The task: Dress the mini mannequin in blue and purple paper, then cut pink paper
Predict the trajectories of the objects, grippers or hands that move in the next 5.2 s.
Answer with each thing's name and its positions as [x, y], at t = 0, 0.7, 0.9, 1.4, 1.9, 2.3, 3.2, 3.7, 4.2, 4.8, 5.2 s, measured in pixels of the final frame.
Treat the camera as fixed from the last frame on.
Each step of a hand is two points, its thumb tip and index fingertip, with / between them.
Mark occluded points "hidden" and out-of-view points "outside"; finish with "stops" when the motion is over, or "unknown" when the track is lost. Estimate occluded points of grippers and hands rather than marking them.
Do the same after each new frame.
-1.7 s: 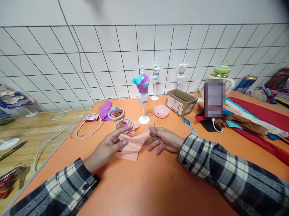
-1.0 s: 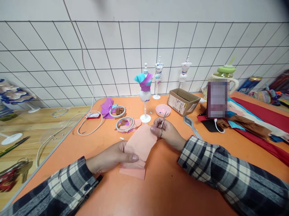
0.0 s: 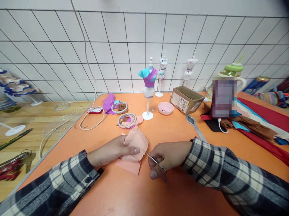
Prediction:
pink paper sheet: [135, 149] [135, 142] [138, 141] [133, 154] [134, 152] [132, 155] [131, 156] [134, 141] [140, 135] [138, 143] [134, 145]
small metal scissors: [156, 162] [155, 158] [153, 162] [154, 166] [152, 166] [151, 167] [153, 165] [152, 153] [159, 128] [159, 129] [163, 125]
left hand: [141, 152]/[143, 152] [129, 130]/[131, 115] [130, 159]/[136, 124] [131, 159]/[143, 136] [133, 157]/[145, 143] [139, 156]/[139, 155] [143, 157]/[142, 157] [135, 135]/[136, 134] [131, 137]/[131, 143] [137, 147]/[140, 125] [140, 146]/[137, 149]
right hand: [151, 182]/[159, 177] [154, 178]/[156, 184] [159, 185]/[159, 192] [159, 190]/[159, 199] [157, 189]/[150, 195] [156, 189]/[146, 194] [154, 187]/[143, 184] [145, 171]/[142, 161] [149, 134]/[154, 131] [147, 136]/[156, 132] [150, 128]/[158, 125]

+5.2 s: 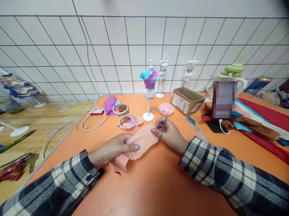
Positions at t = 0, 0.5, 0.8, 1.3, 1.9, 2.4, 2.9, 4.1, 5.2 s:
small metal scissors: [163, 125] [154, 158] stops
left hand: [141, 147]/[137, 149] [139, 144]/[138, 142] [141, 145]/[141, 141] [142, 146]/[142, 142] [144, 147]/[139, 144] [143, 148]/[137, 144] [144, 148]/[143, 142] [145, 150]/[148, 139] [141, 147]/[139, 149]
right hand: [151, 129]/[159, 126] [145, 173]/[151, 170] [143, 167]/[150, 167] [144, 166]/[152, 165] [141, 167]/[151, 166] [143, 163]/[151, 166] [143, 168]/[151, 167] [144, 168]/[152, 169] [143, 171]/[151, 171]

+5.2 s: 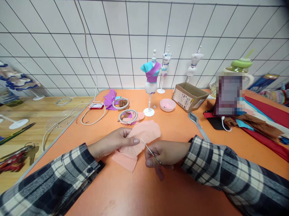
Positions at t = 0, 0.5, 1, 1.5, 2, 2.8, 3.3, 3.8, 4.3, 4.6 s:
pink paper sheet: [137, 142] [138, 142] [138, 142] [138, 141] [138, 143] [137, 144] [138, 142] [136, 147] stops
left hand: [141, 142]/[139, 144] [143, 142]/[142, 145] [142, 148]/[140, 150] [142, 147]/[138, 150] [143, 148]/[138, 152] [143, 149]/[138, 151] [142, 143]/[140, 149] [144, 146]/[148, 146] [144, 145]/[146, 146] [145, 146]/[149, 147]

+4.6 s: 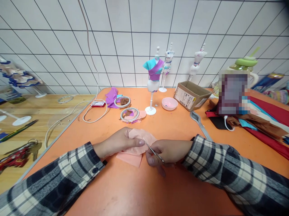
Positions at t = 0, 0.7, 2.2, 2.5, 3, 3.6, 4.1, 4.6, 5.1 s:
right hand: [146, 165]/[154, 166] [145, 167]/[152, 170] [147, 158]/[151, 170] [147, 161]/[153, 169] [145, 162]/[154, 168] [146, 160]/[154, 168] [146, 160]/[154, 167] [146, 161]/[154, 167] [148, 165]/[154, 169]

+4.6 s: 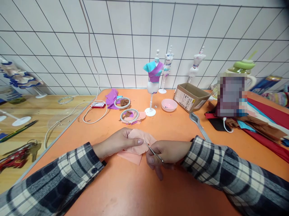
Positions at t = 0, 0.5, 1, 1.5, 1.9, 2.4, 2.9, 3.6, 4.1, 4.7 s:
pink paper sheet: [137, 146] [137, 146] [132, 141] [139, 139] [142, 131] [142, 130] [142, 130] [143, 131] [142, 132] [139, 143]
small metal scissors: [155, 154] [156, 154] [159, 152] [159, 122] [145, 129] [146, 126] [148, 129] [154, 132] [152, 131] [141, 135]
left hand: [146, 143]/[151, 144] [148, 144]/[155, 147] [135, 129]/[141, 136] [140, 139]/[137, 128] [151, 140]/[144, 144] [147, 139]/[145, 142] [143, 143]/[143, 146] [146, 143]/[146, 142] [141, 141]/[140, 144] [143, 135]/[139, 145]
right hand: [145, 162]/[153, 169] [147, 166]/[153, 171] [152, 167]/[149, 156] [153, 133]/[154, 117] [148, 135]/[145, 116] [150, 132]/[148, 125] [151, 134]/[149, 128] [148, 131]/[153, 123] [145, 135]/[150, 126] [148, 141]/[142, 120]

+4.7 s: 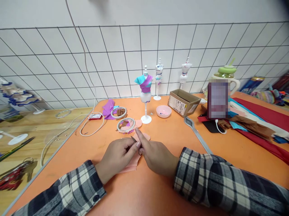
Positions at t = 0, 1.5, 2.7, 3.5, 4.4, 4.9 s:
pink paper sheet: [135, 153] [133, 151] [125, 141] [127, 137] [126, 140] [130, 140]
small metal scissors: [137, 144] [150, 133] [141, 159] [144, 152] stops
left hand: [138, 144]/[135, 154] [129, 147]/[131, 147] [130, 148]/[129, 149] [133, 144]/[135, 145] [134, 141]/[137, 147] [135, 146]/[138, 151]
right hand: [144, 150]/[138, 129] [146, 140]/[148, 136] [138, 169]/[139, 175] [141, 161]/[141, 167] [141, 164]/[141, 170] [140, 162]/[139, 167]

